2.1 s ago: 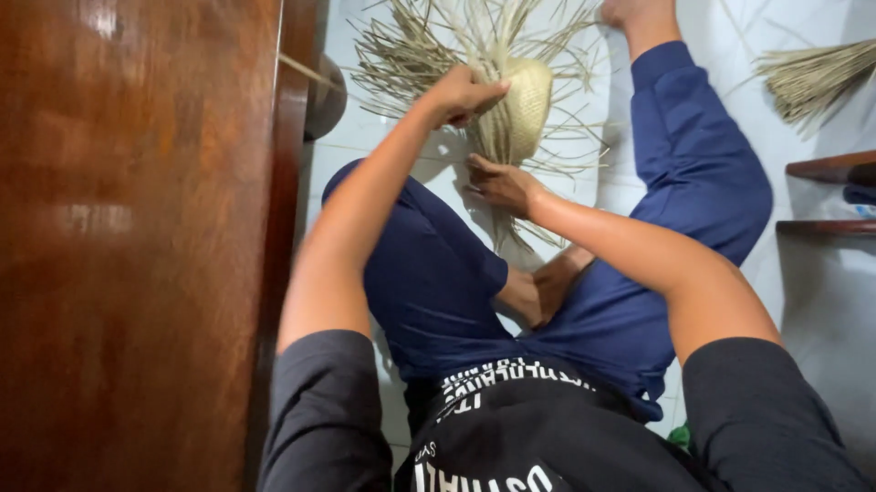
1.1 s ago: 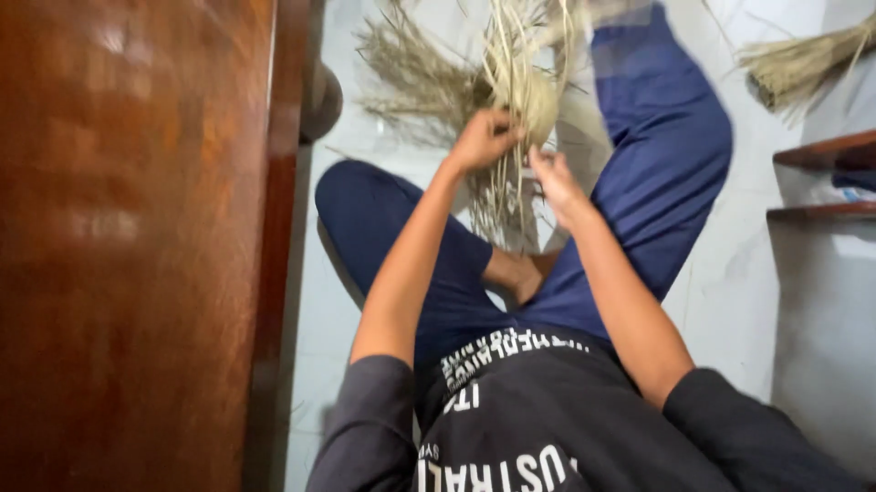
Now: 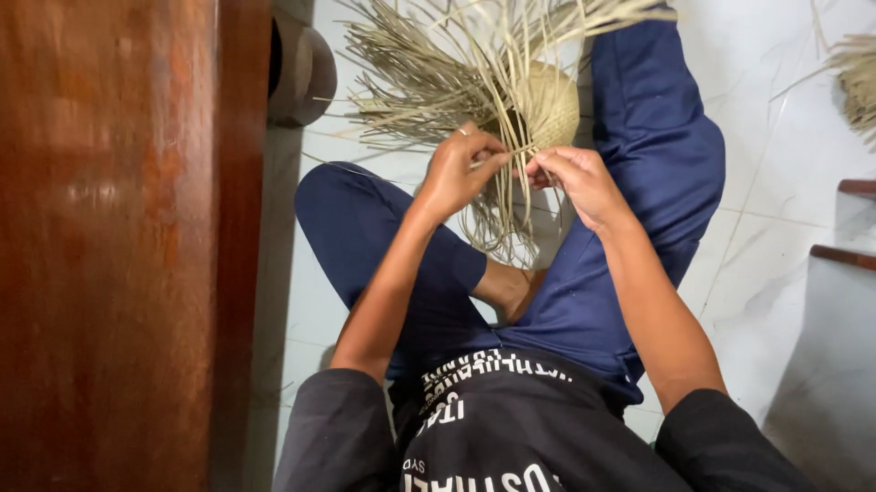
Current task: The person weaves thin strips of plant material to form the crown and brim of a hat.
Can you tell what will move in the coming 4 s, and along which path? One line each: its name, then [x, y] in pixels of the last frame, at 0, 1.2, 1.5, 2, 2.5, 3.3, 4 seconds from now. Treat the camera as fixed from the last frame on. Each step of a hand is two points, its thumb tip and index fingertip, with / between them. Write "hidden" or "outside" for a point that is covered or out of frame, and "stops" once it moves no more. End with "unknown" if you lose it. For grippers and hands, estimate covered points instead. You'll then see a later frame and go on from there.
left hand: [505, 159]/[503, 151] [506, 147]/[506, 143] [511, 146]/[514, 140] [512, 147]/[519, 143] [518, 150]/[511, 148] [523, 158]/[525, 148] [511, 148]/[518, 140]
right hand: [536, 155]/[529, 166] [537, 211]/[537, 232] [538, 152]/[537, 134] [515, 147]/[522, 145] [521, 140]/[534, 138] [525, 150]/[545, 140] [523, 153]/[527, 156]

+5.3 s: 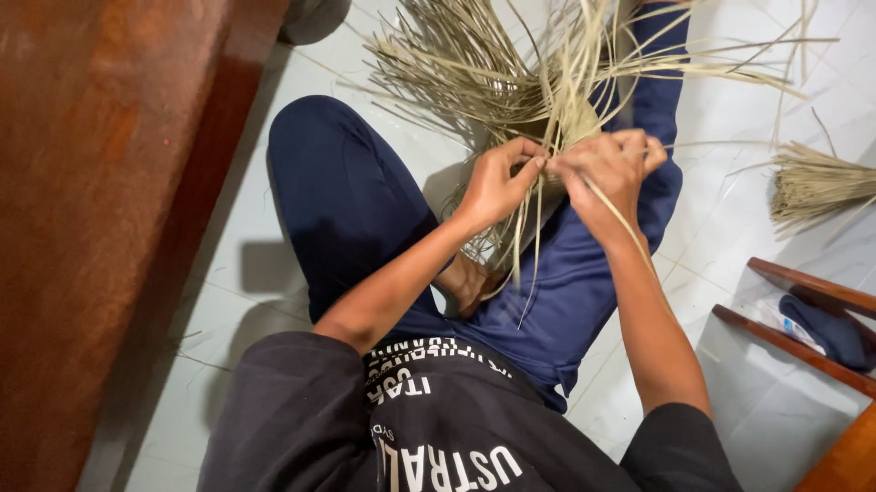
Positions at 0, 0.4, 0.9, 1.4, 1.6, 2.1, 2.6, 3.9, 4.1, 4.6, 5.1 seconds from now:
left hand: [542, 157]/[550, 151] [549, 166]/[555, 157] [548, 150]/[553, 150] [546, 147]/[547, 151] [548, 154]/[551, 152] [546, 151]/[551, 152] [502, 160]/[512, 164] [546, 165]/[517, 161] [542, 152]/[522, 164] [537, 157]/[538, 155] [549, 152]/[556, 147]
right hand: [549, 156]/[563, 163] [560, 145]/[576, 157] [561, 155]/[559, 162] [557, 164]/[556, 173] [559, 154]/[559, 162] [574, 138]/[586, 152] [486, 172]/[478, 180] [543, 165]/[533, 181] [545, 164]/[538, 179] [562, 167]/[551, 177] [558, 143]/[567, 147]

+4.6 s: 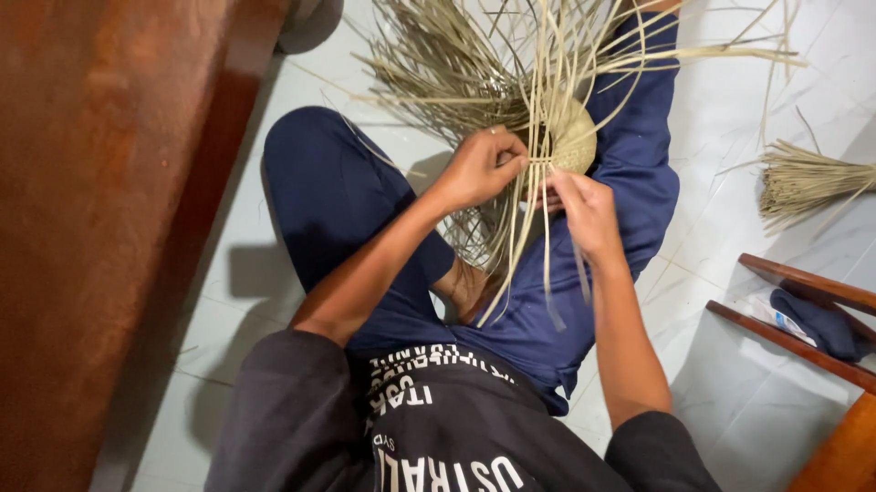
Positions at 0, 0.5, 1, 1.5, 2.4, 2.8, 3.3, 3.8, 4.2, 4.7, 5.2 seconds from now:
partly woven straw hat: [550, 126] [556, 109] [567, 112] [566, 112] [570, 113] [569, 118] [568, 119] [570, 126] [577, 139] [590, 154] [589, 152]
left hand: [526, 163]/[527, 161] [538, 158]/[545, 153] [543, 156]/[548, 151] [549, 159]/[546, 155] [555, 160]/[562, 150] [554, 153]/[554, 149] [550, 156]/[549, 156] [556, 166]/[553, 166] [561, 161]/[556, 168] [532, 173]/[535, 185] [563, 169]/[558, 160]
right hand: [551, 172]/[540, 182] [547, 149]/[556, 153] [558, 158]/[561, 159] [550, 150]/[566, 150] [561, 144]/[569, 146] [566, 154]/[568, 161] [563, 159]/[570, 167] [559, 151]/[574, 150] [557, 210]/[565, 215] [539, 187]/[540, 183] [726, 164]/[706, 159]

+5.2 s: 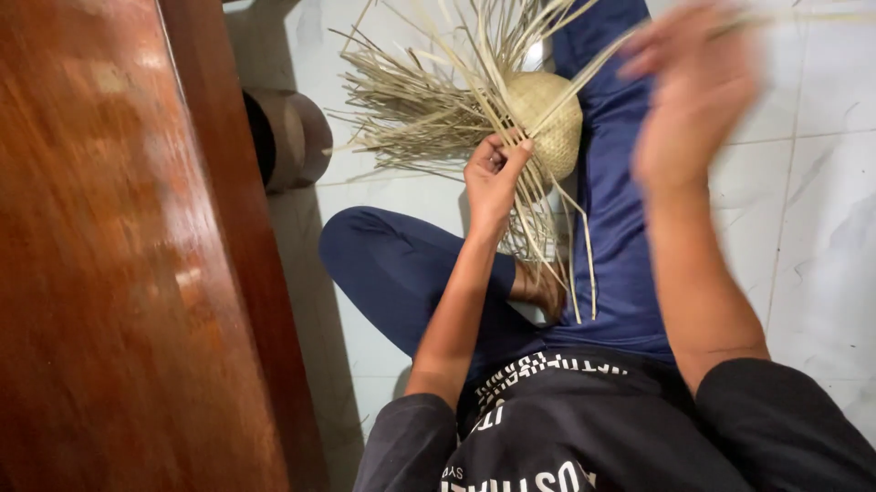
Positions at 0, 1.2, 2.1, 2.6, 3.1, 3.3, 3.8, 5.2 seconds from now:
partly woven straw hat: [527, 120] [534, 130] [520, 99] [500, 100] [512, 104] [507, 104] [504, 99] [496, 96]
left hand: [526, 143]/[520, 136] [460, 205]/[473, 207] [514, 147]/[513, 137] [502, 168]/[487, 161] [491, 153]/[486, 149] [490, 155]/[487, 151] [488, 150]/[491, 149] [487, 140]/[492, 133]
right hand: [661, 47]/[641, 54] [478, 211]/[471, 216] [511, 142]/[511, 154] [499, 142]/[494, 149] [504, 146]/[501, 152] [505, 148]/[501, 156] [506, 138]/[500, 142] [491, 117]/[515, 123]

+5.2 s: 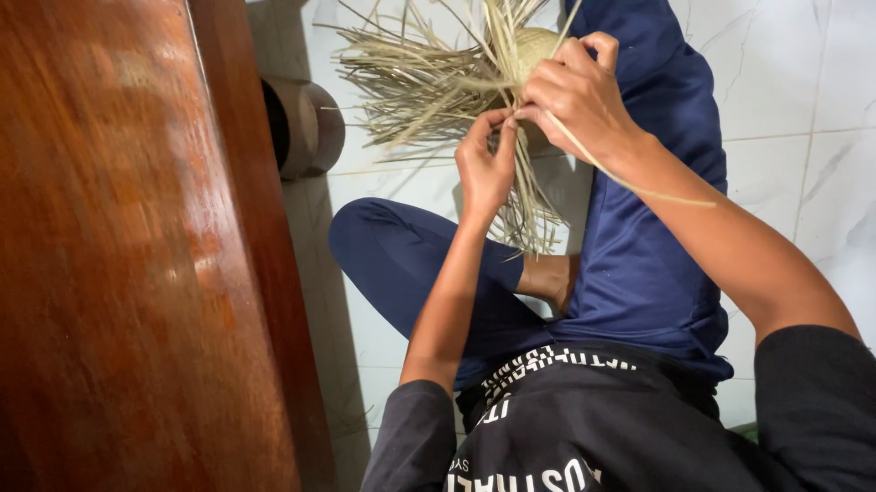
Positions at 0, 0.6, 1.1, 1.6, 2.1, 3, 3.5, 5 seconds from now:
partly woven straw hat: [520, 77] [520, 75] [519, 78] [523, 80] [521, 85] [532, 94] [523, 92] [517, 88]
left hand: [509, 121]/[514, 115] [513, 122]/[513, 117] [514, 122]/[518, 109] [525, 118]/[525, 113] [519, 114]/[523, 122] [492, 126]/[476, 153] [511, 120]/[522, 125] [499, 135]/[498, 129]
right hand: [515, 98]/[539, 105] [519, 101]/[538, 106] [515, 99]/[531, 100] [526, 88]/[529, 105] [539, 79]/[560, 96] [443, 151]/[451, 154] [519, 113]/[524, 129] [515, 133]/[511, 147]

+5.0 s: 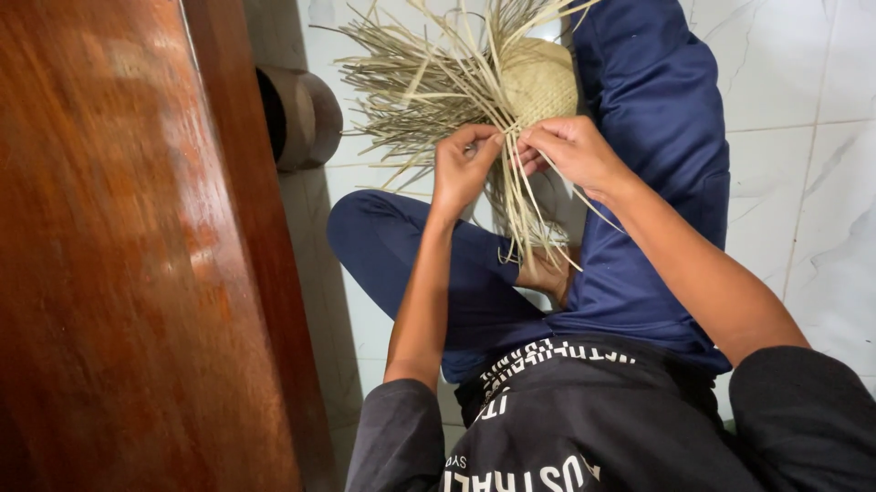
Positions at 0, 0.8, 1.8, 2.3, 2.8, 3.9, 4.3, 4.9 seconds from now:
partly woven straw hat: [520, 87] [522, 85] [511, 73] [502, 72] [499, 70] [504, 80] [483, 107] [519, 88]
left hand: [501, 135]/[500, 129] [512, 139]/[516, 133] [518, 114]/[518, 110] [508, 101]/[516, 97] [510, 101]/[516, 95] [525, 103]/[528, 99] [442, 152]/[444, 152] [508, 118]/[515, 112]
right hand: [518, 134]/[514, 149] [517, 121]/[526, 119] [512, 110]/[521, 100] [520, 107]/[520, 112] [517, 109]/[522, 106] [485, 113]/[503, 120] [426, 173]/[432, 174] [537, 130]/[539, 137]

